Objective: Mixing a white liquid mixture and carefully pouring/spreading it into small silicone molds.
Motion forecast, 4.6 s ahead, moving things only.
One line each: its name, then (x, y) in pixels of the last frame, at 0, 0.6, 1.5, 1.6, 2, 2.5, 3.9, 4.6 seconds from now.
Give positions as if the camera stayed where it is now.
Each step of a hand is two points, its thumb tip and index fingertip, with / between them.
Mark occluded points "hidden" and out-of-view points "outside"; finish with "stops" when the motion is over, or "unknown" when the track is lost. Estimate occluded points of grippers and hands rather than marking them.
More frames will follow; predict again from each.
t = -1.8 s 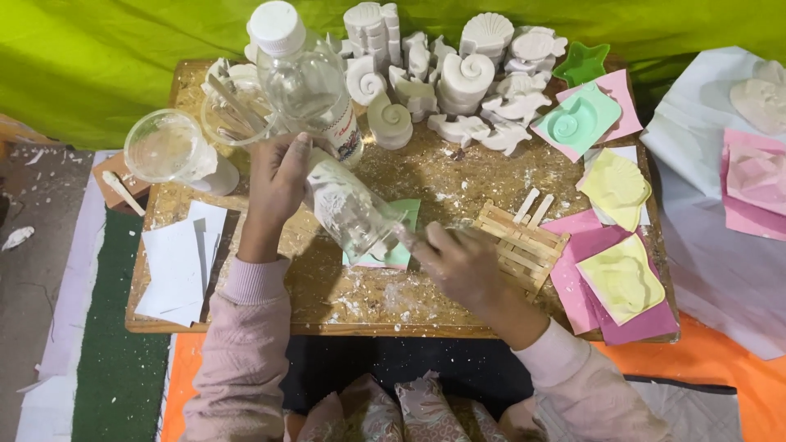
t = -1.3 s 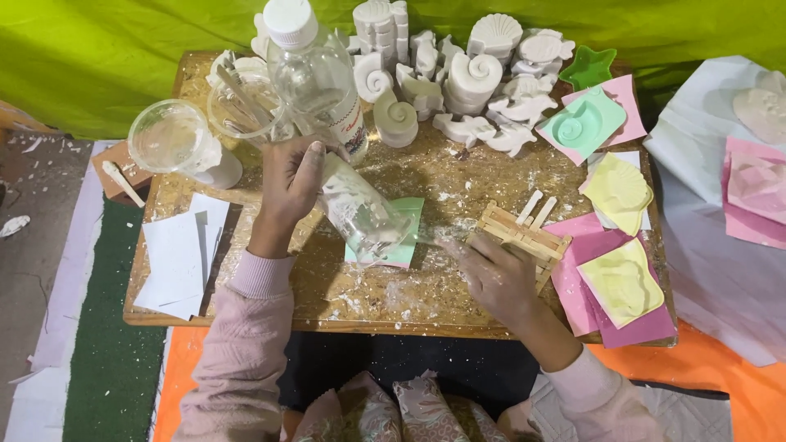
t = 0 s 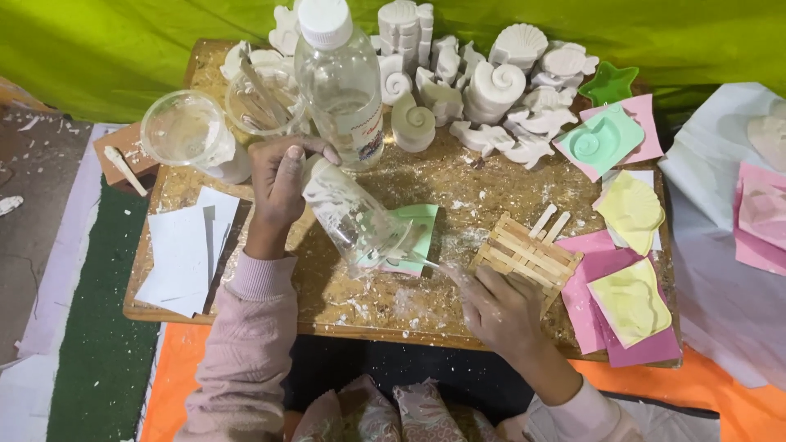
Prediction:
thin plaster-coated spatula: (432, 265) (431, 264) (455, 243) (450, 240) (461, 230) (458, 231) (434, 249) (427, 250)
left hand: (300, 139)/(340, 152) (296, 145)/(337, 156) (294, 140)/(336, 154) (295, 141)/(336, 155) (296, 143)/(338, 157) (293, 143)/(335, 157) (286, 141)/(331, 152) (284, 141)/(331, 152)
right hand: (467, 283)/(455, 275) (464, 285)/(448, 268) (486, 245)/(476, 248) (489, 247)/(475, 246) (497, 235)/(481, 234) (486, 234)/(473, 233) (465, 253)/(455, 256) (457, 252)/(447, 252)

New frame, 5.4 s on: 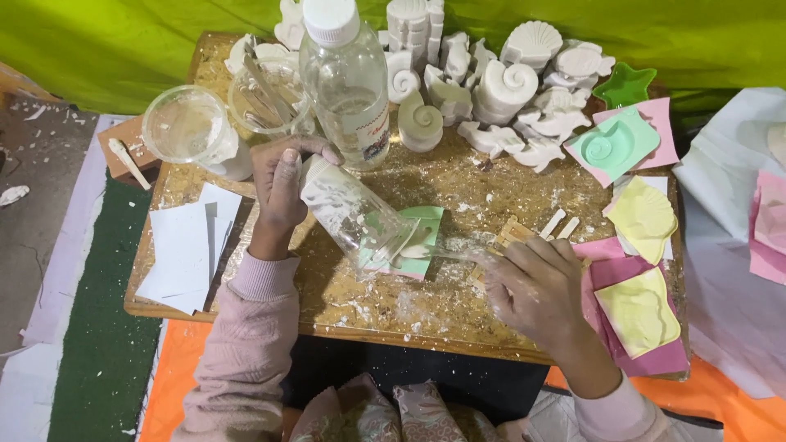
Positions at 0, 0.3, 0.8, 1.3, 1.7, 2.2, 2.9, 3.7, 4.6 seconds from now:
clear plastic cup with white mixture: (354, 212) (354, 214) (355, 214) (352, 208) (353, 210) (359, 208) (367, 212) (385, 215) (357, 213)
thin plaster-coated spatula: (454, 255) (469, 242) (456, 244) (465, 244) (386, 229) (395, 231) (416, 234) (447, 247) (441, 259)
left hand: (288, 144)/(337, 154) (289, 147)/(337, 158) (290, 147)/(337, 160) (294, 136)/(342, 150) (321, 138)/(357, 155) (334, 143)/(358, 162) (340, 148)/(362, 164) (359, 148)/(375, 165) (310, 139)/(340, 146)
right hand: (493, 267)/(478, 261) (504, 249)/(493, 246) (487, 248)/(479, 248) (520, 257)/(503, 252) (406, 223)/(390, 227) (416, 207)/(416, 221) (444, 235)/(434, 234) (498, 253)/(481, 258) (492, 273)/(472, 266)

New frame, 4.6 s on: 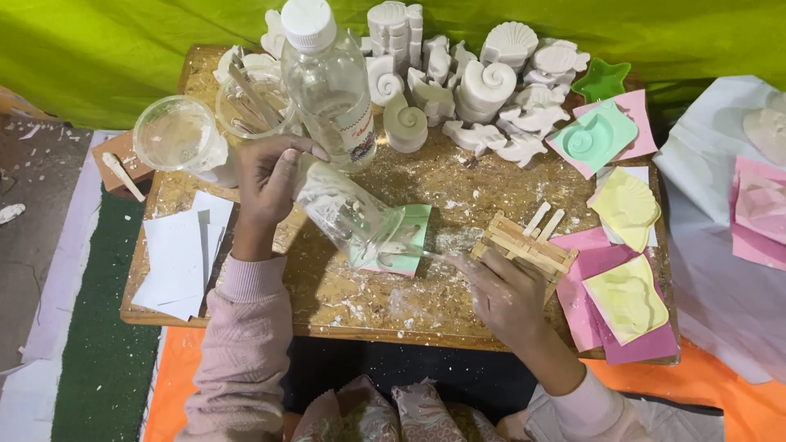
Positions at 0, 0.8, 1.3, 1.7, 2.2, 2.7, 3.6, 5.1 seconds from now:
thin plaster-coated spatula: (430, 255) (431, 259) (432, 258) (436, 254) (455, 234) (454, 228) (458, 231) (426, 243)
right hand: (480, 267)/(461, 261) (476, 268)/(460, 265) (474, 268)/(452, 261) (479, 255)/(462, 261) (503, 232)/(487, 240) (485, 230)/(478, 234) (507, 232)/(491, 232) (461, 245)/(454, 247)

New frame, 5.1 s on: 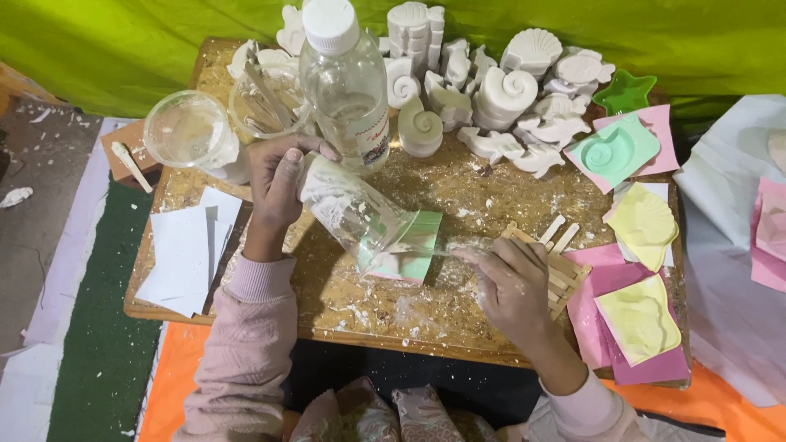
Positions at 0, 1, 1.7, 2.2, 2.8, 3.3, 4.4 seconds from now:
thin plaster-coated spatula: (437, 252) (378, 212) (375, 206) hidden hidden (404, 234) (355, 215)
left hand: (299, 148)/(334, 154) (306, 136)/(340, 148) (315, 145)/(345, 161) (330, 148)/(350, 164) (354, 155)/(351, 192) (339, 149)/(343, 179) (324, 145)/(342, 163)
right hand: (474, 256)/(466, 257) (405, 228)/(387, 227) (395, 206)/(393, 214) (398, 212)/(407, 235) (423, 232)/(425, 262) (427, 227)/(420, 235) (376, 231)/(361, 236)

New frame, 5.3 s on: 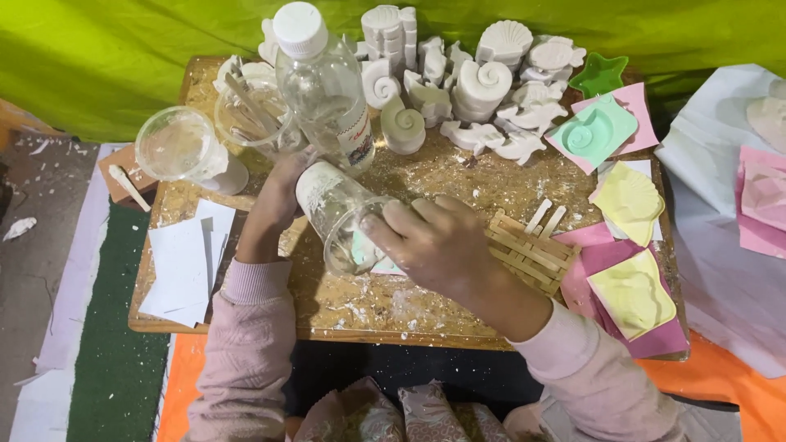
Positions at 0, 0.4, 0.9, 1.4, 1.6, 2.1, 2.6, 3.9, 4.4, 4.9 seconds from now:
clear plastic cup with white mixture: (343, 214) (346, 211) (347, 204) (350, 208) (351, 211) (355, 217) (354, 216) (334, 212) (326, 211) (323, 208)
thin plaster-coated spatula: (359, 221) (386, 226) (411, 229) (418, 227) (424, 237) (431, 245) (431, 251) (431, 251) (421, 250) (419, 251)
left hand: (323, 137)/(326, 175) (317, 143)/(331, 177) (312, 149)/(334, 151) (314, 153)/(340, 156) (315, 156)/(339, 160) (309, 165)/(337, 170) (313, 160)/(341, 166) (276, 166)/(319, 165) (261, 160)/(309, 156) (258, 159)/(303, 154)
right hand: (375, 213)/(373, 218) (395, 221)/(400, 224) (455, 231)/(435, 231) (456, 229)/(440, 228) (472, 236)/(447, 230) (479, 252)/(465, 249) (482, 254)/(454, 246) (482, 258)/(458, 251) (462, 243)/(439, 245) (455, 247)/(441, 254)

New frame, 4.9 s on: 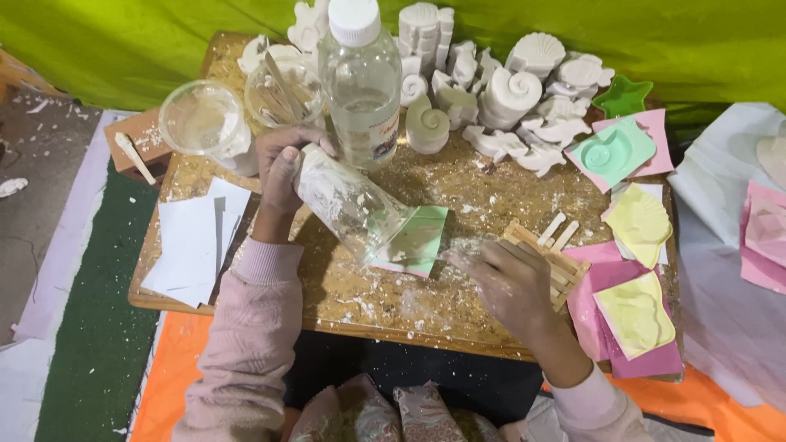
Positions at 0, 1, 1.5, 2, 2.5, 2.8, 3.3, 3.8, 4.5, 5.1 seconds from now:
clear plastic cup with white mixture: (350, 203) (348, 202) (348, 202) (347, 203) (344, 203) (346, 202) (344, 197) (359, 199) (372, 201) (386, 209)
thin plaster-coated spatula: (440, 254) (439, 254) (450, 242) (448, 245) (434, 255) (449, 250) (454, 259) (456, 236) (462, 246) (455, 253)
left hand: (293, 146)/(334, 146) (290, 148)/(332, 147) (288, 146)/(332, 145) (287, 147)/(329, 145) (287, 147)/(329, 144) (284, 143)/(327, 141) (281, 140)/(324, 137) (302, 141)/(340, 140) (325, 141)/(355, 140) (336, 161)/(364, 160)
right hand: (476, 253)/(462, 259) (483, 248)/(463, 252) (500, 237)/(479, 247) (491, 243)/(481, 251) (476, 249)/(467, 262) (490, 255)/(465, 245) (487, 268)/(469, 258) (496, 251)/(479, 241) (500, 262)/(487, 255) (483, 268)/(471, 261)

